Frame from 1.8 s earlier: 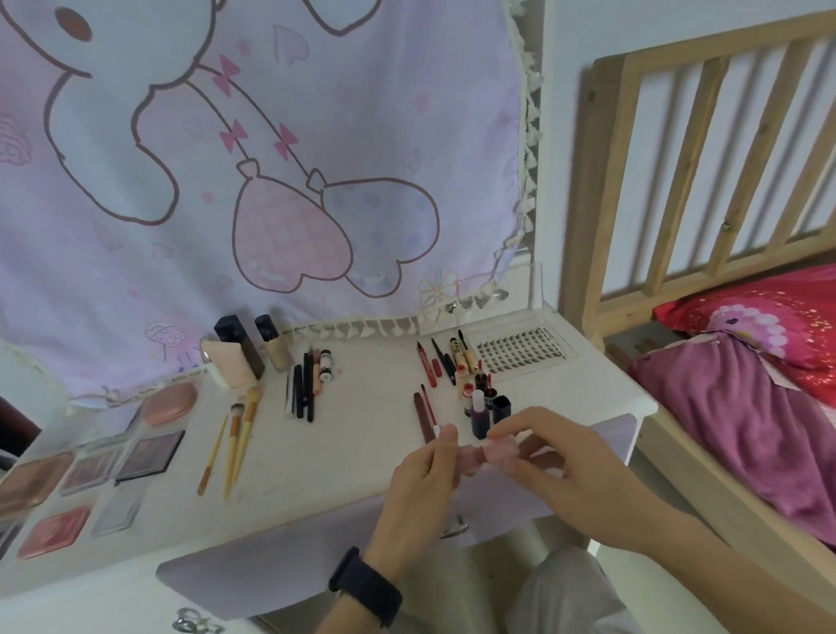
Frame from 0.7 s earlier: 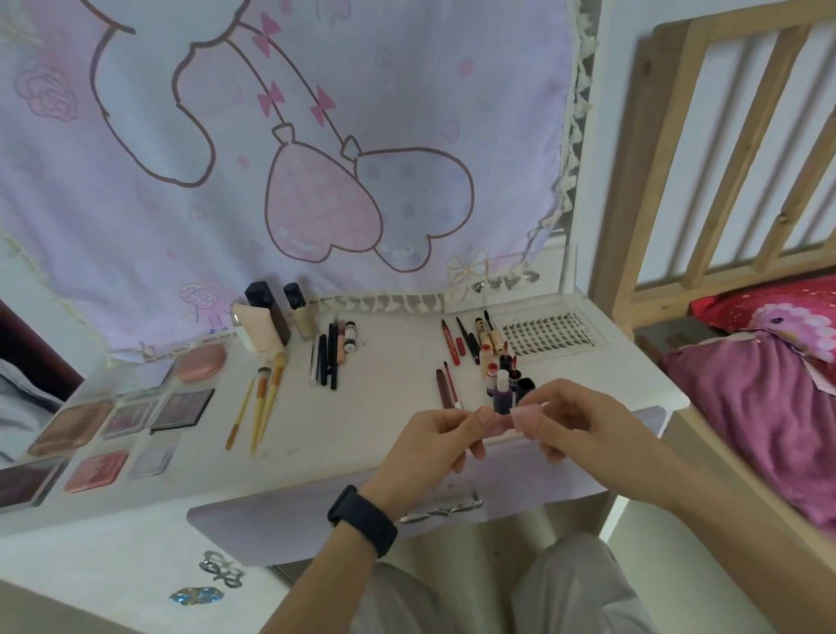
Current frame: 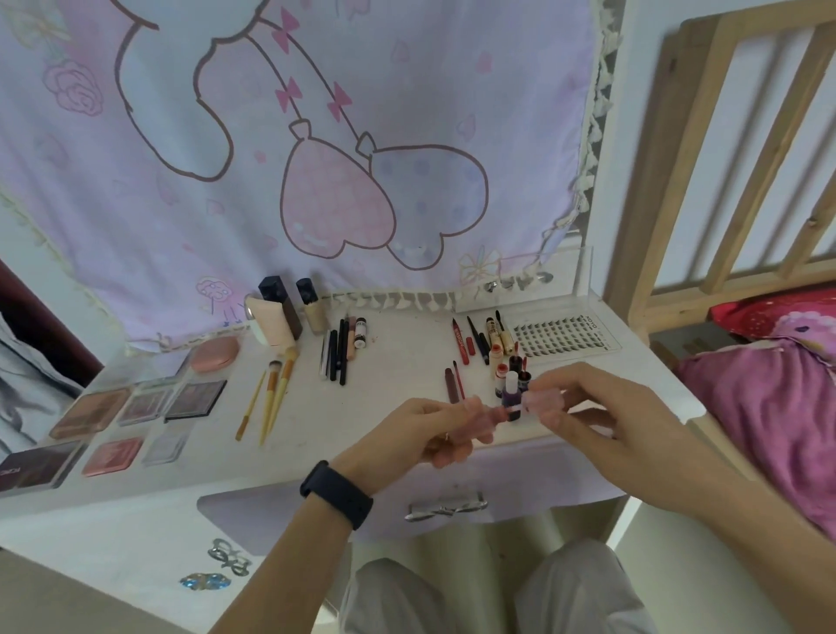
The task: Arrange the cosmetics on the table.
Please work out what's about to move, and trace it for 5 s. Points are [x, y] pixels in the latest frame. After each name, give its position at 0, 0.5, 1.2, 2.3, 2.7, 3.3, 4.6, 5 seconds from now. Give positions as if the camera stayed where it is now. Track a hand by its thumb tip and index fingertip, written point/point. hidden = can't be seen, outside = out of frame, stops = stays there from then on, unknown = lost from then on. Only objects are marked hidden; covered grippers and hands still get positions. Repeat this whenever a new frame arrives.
pink lip gloss bottle: [481, 421] [494, 350] [550, 345] [544, 349] [545, 349] [542, 358] stops
pink lip gloss cap with wand: [541, 403] [605, 357] [595, 348] [564, 359] stops
left hand: [481, 395]/[494, 433] [499, 346]/[500, 365] [569, 358]/[543, 351] [555, 353]/[532, 353] [557, 358]/[534, 351] [392, 346]/[390, 339] [354, 330]/[352, 327] [339, 341]/[350, 344]
right hand: [544, 415]/[530, 394] [615, 363]/[607, 359] [589, 355]/[593, 351] [566, 363]/[565, 351] [566, 361]/[567, 350] [517, 424]/[508, 407] [358, 415]/[362, 376] [359, 419]/[363, 396]

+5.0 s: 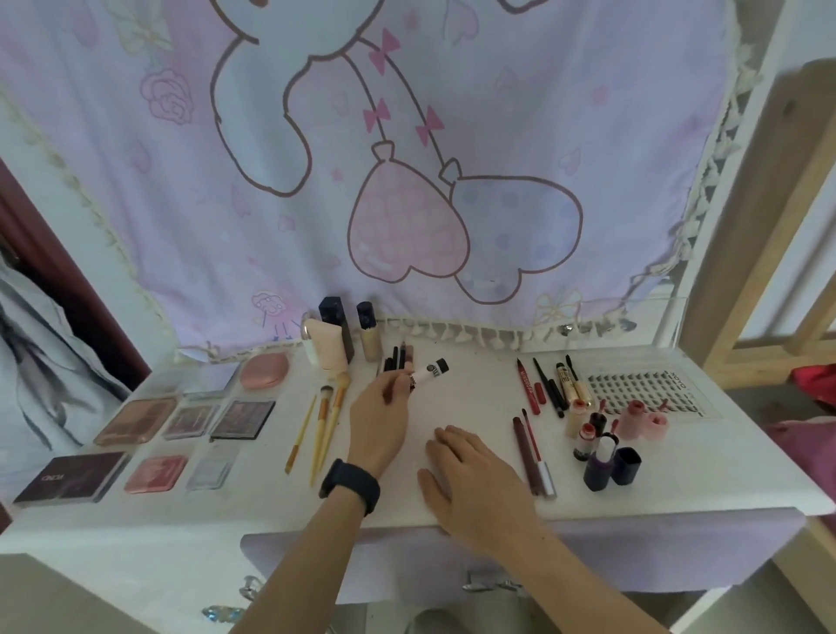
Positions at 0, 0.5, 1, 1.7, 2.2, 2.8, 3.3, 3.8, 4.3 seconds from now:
white lip tint bottle: [422, 376] [497, 488] [552, 530] [593, 535] [519, 514] [542, 521] [541, 520] [537, 508] [584, 465]
black and white lip tint cap with wand: [439, 367] [524, 491] [577, 539] [631, 539] [554, 513] [580, 518] [575, 521] [621, 511] [744, 499]
left hand: [403, 376]/[413, 379] [477, 463]/[489, 488] [528, 490]/[533, 551] [597, 543]/[597, 519] [522, 523]/[513, 499] [542, 526]/[535, 502] [543, 525]/[534, 503] [541, 513]/[544, 499] [611, 484]/[586, 464]
right hand: [423, 469]/[425, 440] [529, 481]/[522, 532] [587, 513]/[589, 570] [627, 546]/[618, 531] [545, 514]/[546, 506] [568, 515]/[564, 501] [573, 515]/[569, 503] [628, 537]/[608, 494] [743, 520]/[740, 486]

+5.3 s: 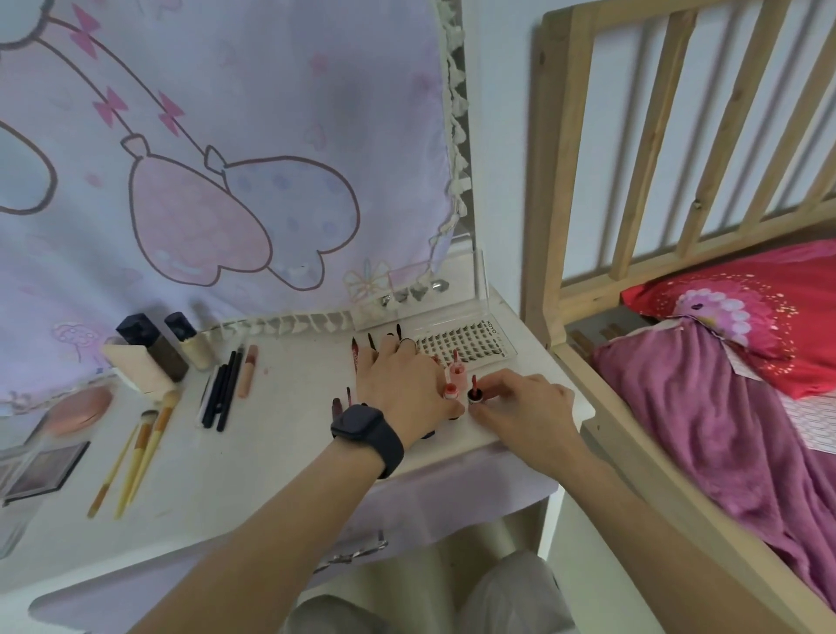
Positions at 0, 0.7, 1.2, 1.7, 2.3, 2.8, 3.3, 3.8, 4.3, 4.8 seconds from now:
slim peach lip gloss tube: [244, 378] [244, 378] [244, 378] [244, 378] [244, 378] [244, 367] [243, 385] [319, 456] [318, 485] [306, 498]
peach-brown lip gloss cap with wand: [251, 354] [251, 354] [251, 354] [251, 354] [251, 354] [250, 351] [283, 358] [347, 452] [343, 475] [341, 490]
left hand: [465, 395]/[442, 391] [451, 398]/[438, 395] [439, 371]/[430, 366] [270, 410]/[279, 401] [198, 420]/[206, 399] [243, 376]/[232, 388] [224, 395]/[231, 389] [292, 465]/[302, 447] [283, 470]/[289, 494] [277, 463]/[264, 512]
right hand: [475, 395]/[476, 384] [463, 406]/[471, 392] [467, 419]/[474, 386] [403, 490]/[393, 482] [228, 459]/[238, 420] [233, 462]/[247, 416] [237, 466]/[245, 446] [323, 443]/[326, 482] [327, 455]/[299, 495] [328, 470]/[343, 526]

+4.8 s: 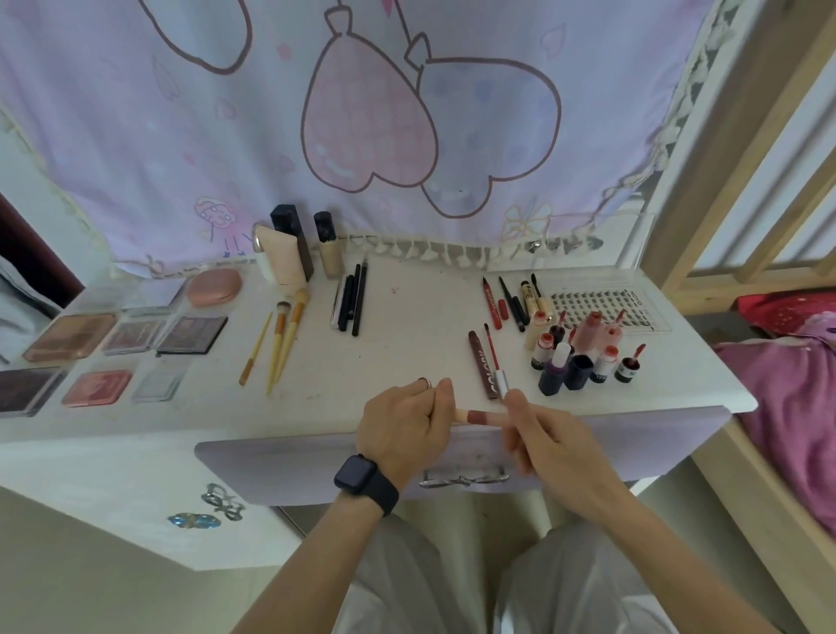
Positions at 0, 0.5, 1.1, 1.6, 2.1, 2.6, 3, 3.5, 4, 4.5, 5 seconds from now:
slim peach lip gloss tube: [460, 417] [461, 414] [459, 409] [449, 399] [419, 337] [436, 362] [432, 364] [436, 360] [448, 358] [447, 359] [447, 368]
peach-brown lip gloss cap with wand: [491, 418] [491, 417] [500, 410] [552, 399] [519, 396] [499, 381] [466, 374] [459, 381] [461, 372] stops
left hand: [441, 377]/[426, 419] [442, 376]/[424, 424] [442, 375]/[426, 423] [436, 362]/[423, 417] [413, 345]/[429, 361] [444, 354]/[427, 366] [437, 349]/[424, 359] [453, 358]/[434, 363] [463, 354]/[446, 361] [453, 350]/[438, 361] [382, 368]/[371, 342]
right hand: [507, 395]/[507, 450] [508, 399]/[505, 429] [519, 409]/[513, 404] [570, 407]/[567, 398] [528, 419]/[534, 411] [503, 397]/[513, 395] [459, 399]/[474, 397] [452, 392]/[470, 393] [459, 396]/[465, 392] [458, 399]/[465, 390] [445, 378]/[440, 358]

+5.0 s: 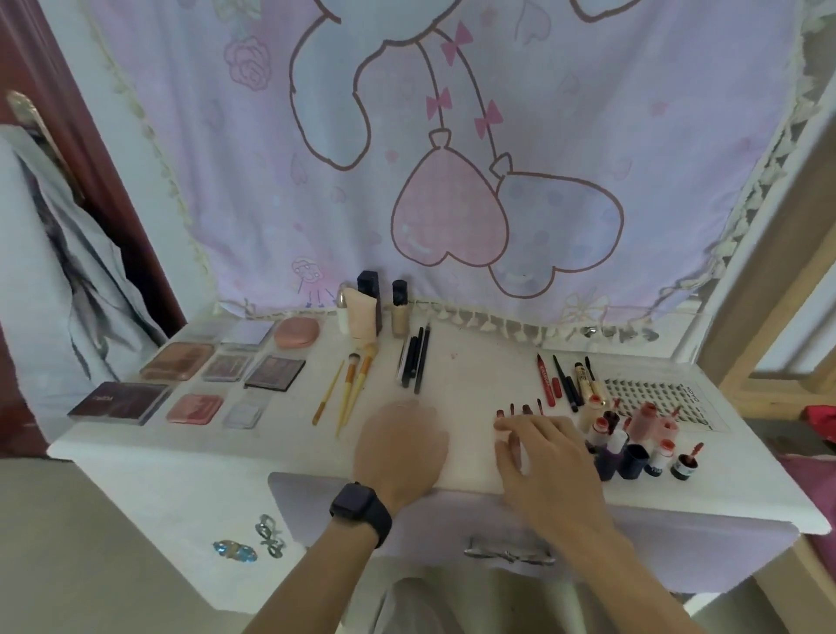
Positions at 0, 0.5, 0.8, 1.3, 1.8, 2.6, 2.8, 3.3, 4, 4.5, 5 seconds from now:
long black makeup pencil: [422, 359] [420, 358] [430, 353] [475, 418] [571, 529] [601, 559] [606, 547] [572, 505] [625, 436] [535, 334] [503, 363]
clear pencil cap: hidden [417, 322] [414, 327] [427, 372] hidden hidden hidden [528, 488] [461, 395] [485, 359] hidden
left hand: [442, 428]/[432, 402] [430, 437]/[430, 420] [429, 434]/[431, 413] [433, 424]/[416, 371] [517, 472]/[511, 462] [539, 507]/[525, 498] [543, 492]/[523, 481] [498, 484]/[492, 478] [470, 387]/[473, 389] [489, 360]/[485, 365] [486, 362]/[474, 360]
right hand: [502, 447]/[498, 427] [406, 368]/[431, 378] [438, 378]/[452, 376] [508, 442]/[502, 457] [596, 540]/[599, 589] [640, 569]/outside [635, 552]/[691, 623] [593, 517]/[610, 540] [629, 405]/[609, 402] [529, 314]/[528, 316] [490, 337]/[500, 343]

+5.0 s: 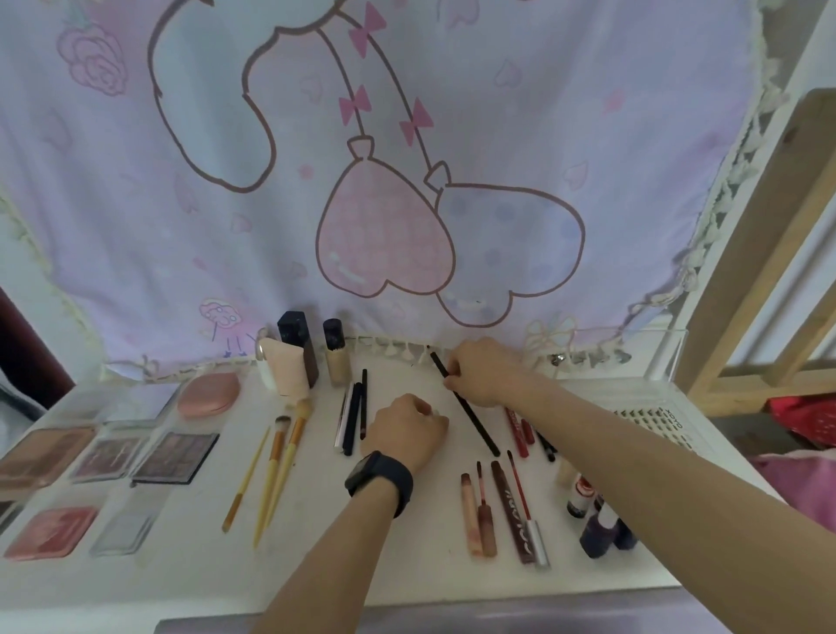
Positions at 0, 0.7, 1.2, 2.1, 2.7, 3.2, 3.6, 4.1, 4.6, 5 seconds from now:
long black makeup pencil: [464, 404] [485, 414] [487, 414] [490, 408] [494, 409] [494, 409] [494, 409] [494, 409] [500, 417] [497, 422]
left hand: [443, 410]/[429, 405] [467, 407]/[456, 400] [479, 402]/[464, 394] [455, 472]/[460, 448] [501, 549]/[499, 508] [507, 548]/[500, 500] [458, 476]/[460, 446] [490, 429]/[497, 417] [489, 434]/[497, 412] [426, 462]/[431, 432]
right hand: [446, 377]/[458, 382] [483, 392]/[490, 392] [492, 382]/[498, 381] [496, 402]/[499, 403] [536, 564]/[528, 521] [539, 559]/[527, 509] [545, 561]/[543, 526] [641, 624]/[626, 591] outside/[623, 584] [608, 633]/[583, 587]

